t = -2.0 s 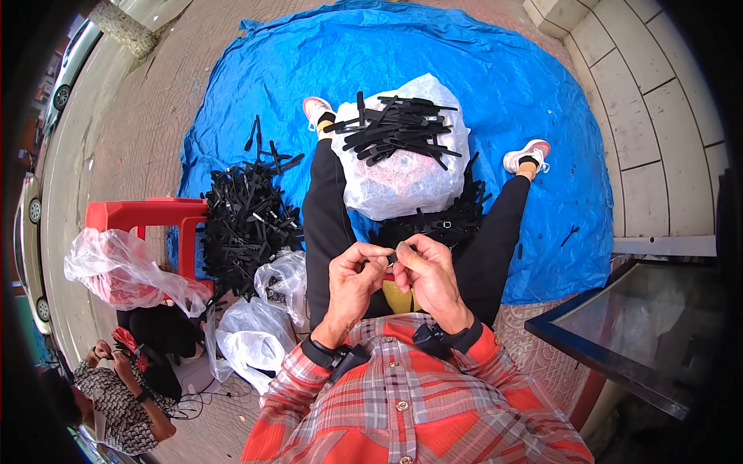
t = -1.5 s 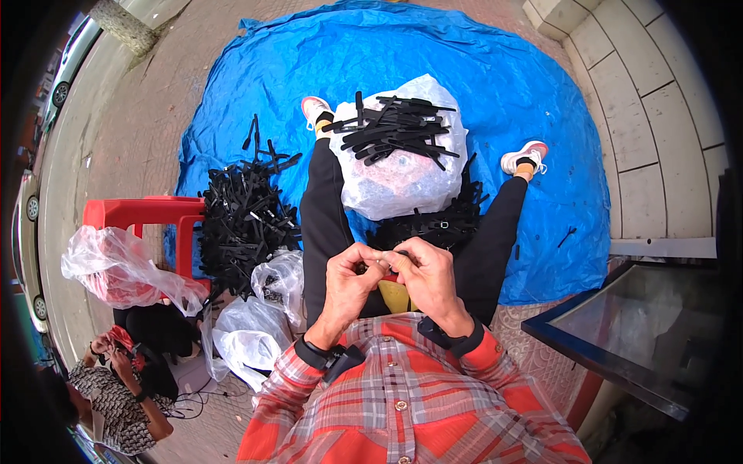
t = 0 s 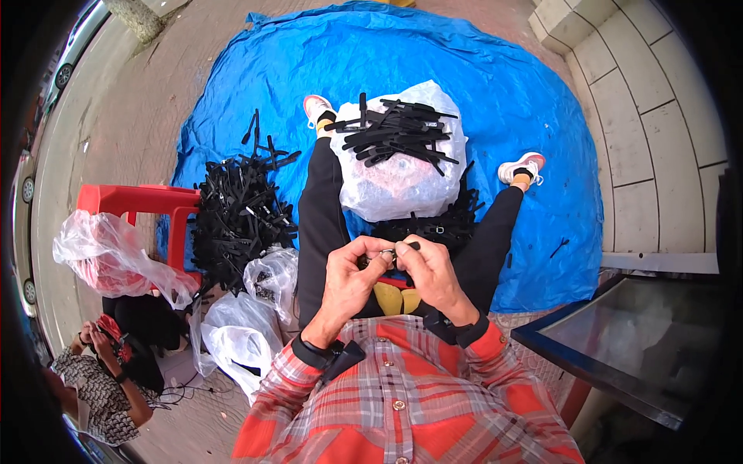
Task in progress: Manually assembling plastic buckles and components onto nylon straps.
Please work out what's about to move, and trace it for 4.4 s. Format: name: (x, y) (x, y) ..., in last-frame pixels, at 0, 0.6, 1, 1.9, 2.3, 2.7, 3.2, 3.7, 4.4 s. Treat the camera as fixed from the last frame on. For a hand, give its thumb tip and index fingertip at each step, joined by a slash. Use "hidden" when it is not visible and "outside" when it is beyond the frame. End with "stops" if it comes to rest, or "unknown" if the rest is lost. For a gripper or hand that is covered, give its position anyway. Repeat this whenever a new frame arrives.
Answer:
black nylon strap with buckle: (392, 254) (389, 261) (382, 255) (373, 256) (378, 254) (381, 258) (387, 263) stops
left hand: (390, 252)/(394, 247) (387, 260)/(390, 257) (379, 258)/(387, 251) (379, 266)/(379, 247) (382, 263)/(381, 251) (387, 267)/(387, 251) (389, 269)/(388, 257) (393, 276)/(392, 263) (386, 256)/(392, 258)
right hand: (400, 249)/(404, 261) (392, 259)/(401, 266) (394, 278)/(398, 270) (386, 260)/(386, 260) (387, 248)/(378, 252) (397, 250)/(393, 242) (393, 255)/(387, 257) (392, 259)/(393, 251) (396, 251)/(400, 260)

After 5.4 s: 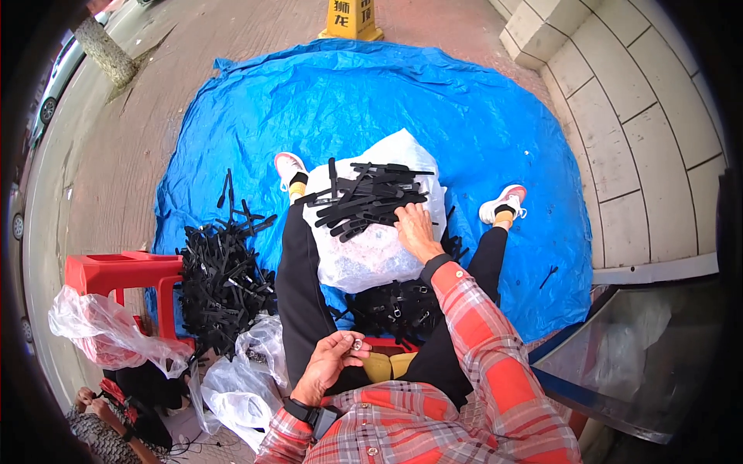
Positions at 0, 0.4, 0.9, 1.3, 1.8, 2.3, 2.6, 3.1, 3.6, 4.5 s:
black nylon strap: hidden hidden (396, 299) (376, 346) (362, 359) (352, 359) (351, 360) (347, 372) (347, 353) (365, 343)
small silver buckle: (358, 345) (356, 337) (353, 325) (362, 342) (363, 361) (363, 361) (362, 362) (359, 371) hidden hidden
left hand: (351, 336)/(361, 338) (350, 328)/(362, 335) (352, 327)/(359, 315) (358, 344)/(360, 332) (358, 362)/(361, 349) (360, 365)/(359, 353) (357, 364)/(357, 351) (357, 377)/(356, 362) (359, 351)/(354, 342) (359, 349)/(356, 339)
right hand: (399, 221)/(400, 215) (414, 213)/(412, 205) (407, 314)/(396, 291) (386, 350)/(377, 340) (372, 362)/(367, 354) (369, 364)/(367, 366) (370, 366)/(370, 369) (369, 372)/(372, 377) (349, 364)/(361, 351) (374, 334)/(370, 345)

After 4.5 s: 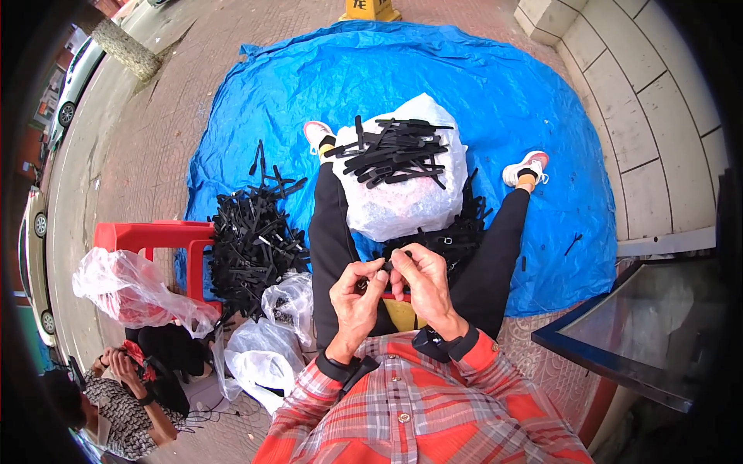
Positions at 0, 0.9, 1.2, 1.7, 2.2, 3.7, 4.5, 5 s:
black nylon strap: (388, 266) (389, 269) (390, 269) (379, 271) (373, 270) (395, 275) (392, 278) (399, 276)
small silver buckle: hidden hidden hidden hidden (371, 270) hidden (401, 284) (407, 284)
left hand: (383, 274)/(380, 262) (382, 271)/(384, 265) (383, 272)/(385, 268) (371, 266)/(379, 256) (366, 273)/(372, 261) (399, 283)/(395, 273) (386, 272)/(389, 265) (405, 275)/(404, 280)
right hand: (397, 253)/(393, 267) (396, 257)/(394, 270) (396, 257)/(394, 270) (392, 285)/(388, 266) (395, 292)/(382, 273) (402, 269)/(402, 267) (405, 279)/(403, 293) (414, 282)/(412, 289)

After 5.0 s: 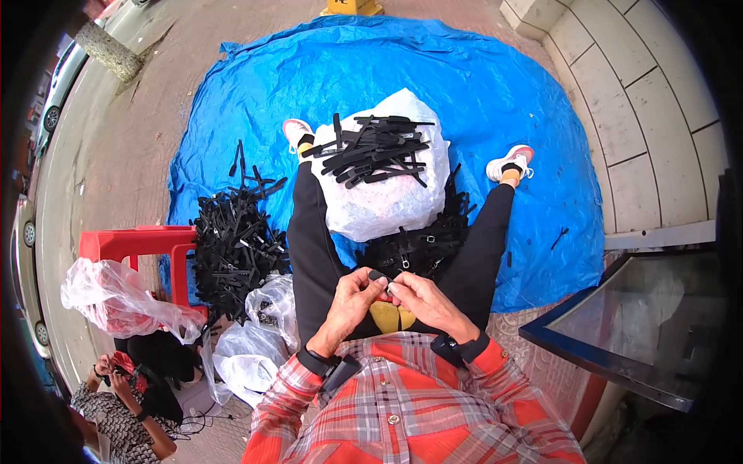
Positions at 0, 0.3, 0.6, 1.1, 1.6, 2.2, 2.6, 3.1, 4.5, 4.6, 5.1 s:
black nylon strap: (381, 278) (380, 272) (386, 261) hidden hidden hidden hidden hidden hidden hidden hidden
black nylon strap: hidden hidden hidden hidden hidden (384, 271) (379, 278) (375, 282) (365, 276) (367, 281) (371, 276)
small silver buckle: hidden hidden hidden (360, 275) (361, 270) (365, 268) (365, 276) (360, 276) (373, 275) stops
left hand: (386, 278)/(386, 283) (384, 270)/(382, 284) (384, 263)/(381, 276) (366, 275)/(373, 269) (358, 267)/(364, 260) (366, 272)/(367, 254) (358, 272)/(368, 268) (354, 276)/(361, 267) (376, 281)/(374, 272) (377, 283)/(375, 277) (374, 279)/(370, 273)
right hand: (396, 285)/(394, 291) (392, 282)/(395, 284) (395, 272)/(396, 284) (433, 223)/(428, 214) (395, 183)/(392, 176) (400, 278)/(391, 270) (396, 284)/(387, 274) (391, 288)/(381, 282) (382, 279)/(386, 268) (368, 286)/(378, 275) (373, 266)/(379, 264)

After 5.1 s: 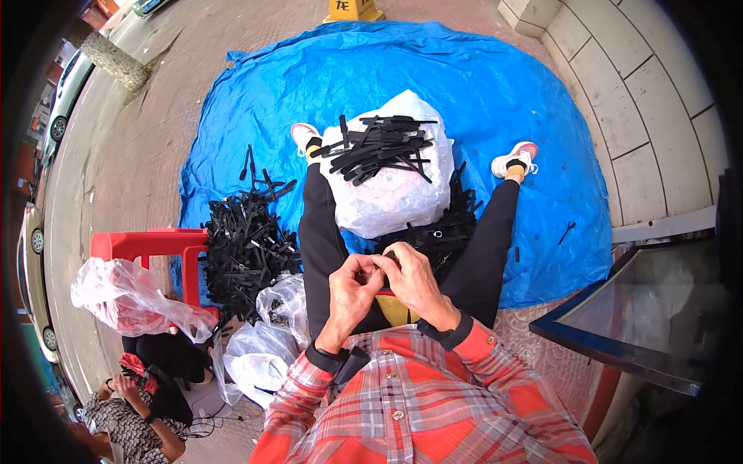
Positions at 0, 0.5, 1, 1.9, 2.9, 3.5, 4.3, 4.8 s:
black nylon strap: (378, 266) (384, 264) (386, 266) (383, 267) (385, 269) (382, 265) (392, 281) (390, 263)
small silver buckle: (382, 265) (384, 265) (385, 268) hidden (381, 268) hidden hidden (401, 270)
left hand: (382, 269)/(378, 263) (376, 265)/(380, 259) (377, 268)/(379, 264) (385, 268)/(384, 266) (379, 269)/(382, 260) (386, 270)/(385, 260) (396, 295)/(395, 280) (388, 269)/(383, 276)
right hand: (380, 255)/(386, 253) (391, 253)/(387, 262) (394, 254)/(391, 264) (387, 271)/(391, 269) (391, 274)/(394, 269) (387, 258)/(380, 262) (398, 279)/(394, 287) (398, 263)/(403, 272)

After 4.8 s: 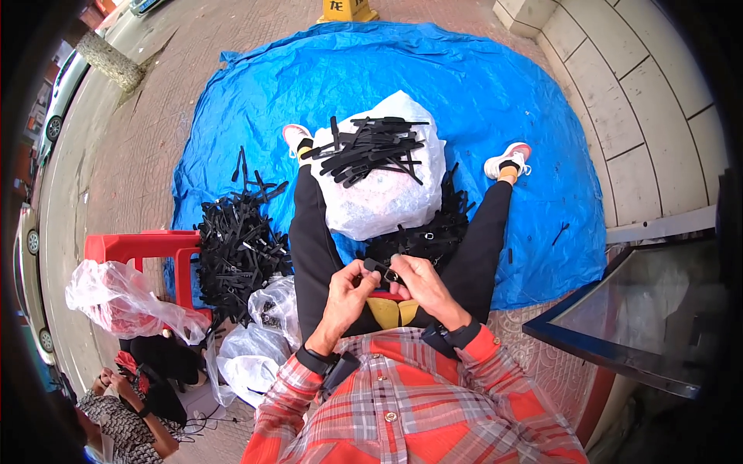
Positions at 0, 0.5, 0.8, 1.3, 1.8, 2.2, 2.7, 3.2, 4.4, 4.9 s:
black nylon strap: hidden hidden hidden (412, 189) (381, 237) (365, 262) (352, 272) (363, 295) (348, 294) (358, 275)
small silver buckle: hidden hidden hidden hidden (345, 251) (350, 259) (358, 272) hidden (361, 295) hidden
left hand: (377, 274)/(373, 281) (364, 277)/(369, 272) (361, 277)/(368, 273) (361, 266)/(363, 261) (341, 252)/(343, 241) (345, 262)/(346, 251) (347, 277)/(347, 265) (351, 299)/(350, 290) (360, 302)/(357, 288) (366, 274)/(360, 268)
right hand: (387, 268)/(392, 277) (428, 228)/(430, 227) (400, 169)/(403, 165) (418, 199)/(415, 194) (391, 249)/(391, 233) (371, 271)/(371, 260) (371, 276)/(369, 274) (370, 280)/(359, 267) (365, 297)/(368, 301) (359, 282)/(367, 271)

